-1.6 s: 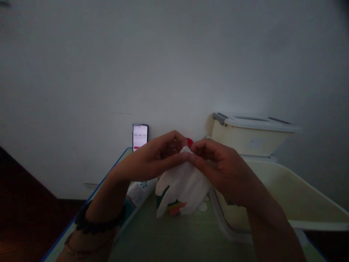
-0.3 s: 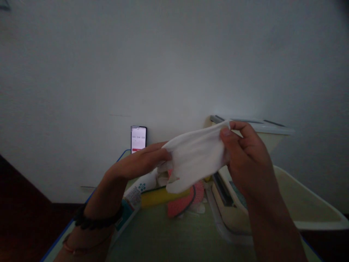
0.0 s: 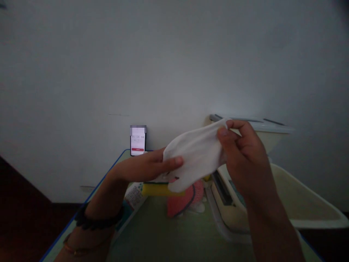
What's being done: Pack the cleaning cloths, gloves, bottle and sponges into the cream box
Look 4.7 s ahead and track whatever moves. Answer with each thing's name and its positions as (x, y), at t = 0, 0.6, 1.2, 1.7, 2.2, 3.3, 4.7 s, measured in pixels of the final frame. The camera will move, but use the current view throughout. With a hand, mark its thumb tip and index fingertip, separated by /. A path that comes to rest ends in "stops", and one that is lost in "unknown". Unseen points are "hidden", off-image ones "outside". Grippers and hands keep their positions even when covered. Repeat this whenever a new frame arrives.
white fabric glove: (194, 155) (193, 153) (186, 180) (183, 178) (181, 179) (181, 171) (173, 166)
left hand: (183, 167)/(187, 167) (171, 178)/(174, 172) (182, 163)/(183, 163) (172, 163)/(174, 159) (172, 162)/(175, 158) (173, 163)/(181, 161) (164, 144)/(164, 150)
right hand: (221, 129)/(222, 131) (219, 131)/(223, 134) (185, 157)/(184, 157) (187, 163)/(190, 162) (183, 168)/(187, 162) (186, 160)/(183, 154) (195, 152)/(185, 146)

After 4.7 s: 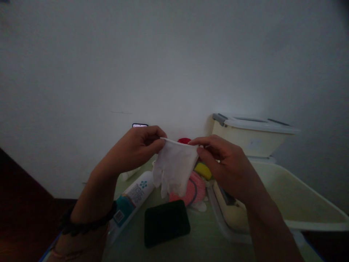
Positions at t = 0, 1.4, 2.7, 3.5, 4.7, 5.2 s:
white fabric glove: (175, 164) (176, 172) (176, 171) (193, 183) (184, 151) (185, 151)
left hand: (167, 142)/(166, 148) (182, 152)/(176, 152) (179, 155)/(180, 152) (189, 160)/(202, 153) (180, 140)/(180, 136) (178, 142)/(172, 132)
right hand: (198, 151)/(188, 145) (188, 156)/(192, 154) (190, 163)/(191, 160) (196, 160)/(204, 160) (189, 140)/(193, 132) (197, 128)/(196, 133)

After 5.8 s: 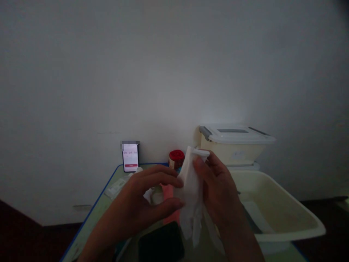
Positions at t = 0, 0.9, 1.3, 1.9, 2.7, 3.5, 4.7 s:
white fabric glove: (191, 191) (184, 179) (183, 178) (183, 179) (184, 185) (188, 186) (179, 187)
left hand: (179, 200)/(181, 189) (168, 202)/(166, 194) (169, 207)/(172, 200) (168, 202)/(170, 199) (168, 196)/(172, 192) (168, 206)/(174, 186) (174, 210)/(175, 196)
right hand: (193, 159)/(191, 156) (199, 158)/(208, 143) (201, 158)/(209, 144) (198, 160)/(204, 148) (195, 160)/(202, 151) (205, 152)/(212, 149) (180, 169)/(186, 163)

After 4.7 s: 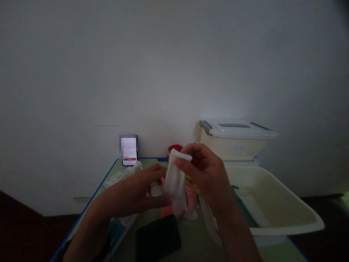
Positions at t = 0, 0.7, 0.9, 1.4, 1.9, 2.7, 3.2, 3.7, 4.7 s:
white fabric glove: (176, 179) (163, 183) (163, 185) (165, 188) (165, 190) (157, 198) (169, 193) (160, 196) (157, 192)
left hand: (170, 202)/(172, 188) (165, 177)/(168, 182) (166, 179)/(169, 178) (157, 173)/(160, 164) (157, 170)/(160, 166) (155, 170)/(159, 167) (163, 176)/(157, 169) (159, 169)/(164, 165) (157, 169)/(164, 169)
right hand: (177, 160)/(183, 154) (170, 167)/(173, 156) (170, 167)/(173, 158) (169, 170)/(170, 161) (170, 171)/(173, 163) (176, 172)/(168, 169) (175, 171)/(170, 170) (176, 171)/(171, 168) (173, 171)/(172, 170)

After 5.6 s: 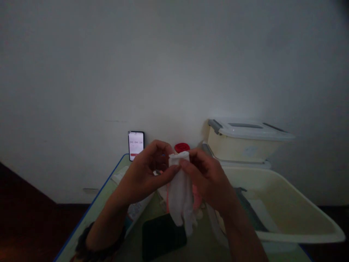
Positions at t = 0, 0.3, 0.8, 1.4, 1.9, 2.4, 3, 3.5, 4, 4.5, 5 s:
white fabric glove: (181, 189) (176, 177) (179, 172) (184, 171) (186, 171) (183, 175) (179, 180) (179, 170) (179, 181) (171, 185) (171, 184)
left hand: (178, 168)/(172, 157) (176, 158)/(165, 144) (176, 162)/(173, 160) (175, 164)/(172, 164) (176, 168)/(173, 158) (175, 160)/(175, 164) (168, 150)/(171, 157) (175, 167)/(175, 157) (169, 166)/(169, 156) (168, 163)/(166, 160) (164, 159)/(163, 162)
right hand: (182, 162)/(179, 164) (177, 171)/(174, 164) (180, 164)/(177, 158) (186, 157)/(184, 158) (187, 156)/(185, 163) (184, 160)/(178, 164) (175, 170)/(171, 170) (179, 161)/(175, 161) (188, 163)/(178, 168) (181, 170)/(176, 162) (184, 166)/(182, 152)

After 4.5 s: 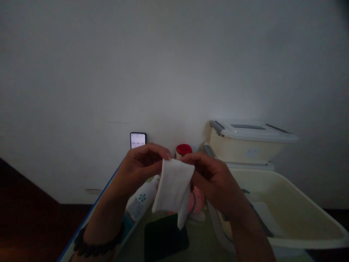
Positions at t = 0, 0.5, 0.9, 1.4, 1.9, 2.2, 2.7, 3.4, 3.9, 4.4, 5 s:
white fabric glove: (174, 186) (174, 185) (171, 182) (170, 184) (173, 177) (171, 175) (178, 174) (172, 170) (181, 163) stops
left hand: (171, 164)/(169, 161) (167, 161)/(167, 164) (168, 164)/(167, 159) (168, 164)/(167, 169) (160, 161)/(174, 147) (169, 155)/(174, 153) (171, 157)/(168, 165) (174, 166)/(168, 158) (179, 175)/(176, 162) (183, 183)/(182, 183) (181, 187)/(179, 185)
right hand: (184, 172)/(178, 164) (187, 167)/(185, 154) (178, 177)/(179, 164) (177, 182)/(182, 166) (181, 173)/(188, 163) (181, 170)/(188, 163) (188, 161)/(195, 159) (189, 168)/(183, 159) (186, 160)/(183, 156) (183, 160)/(182, 153) (185, 156)/(181, 151)

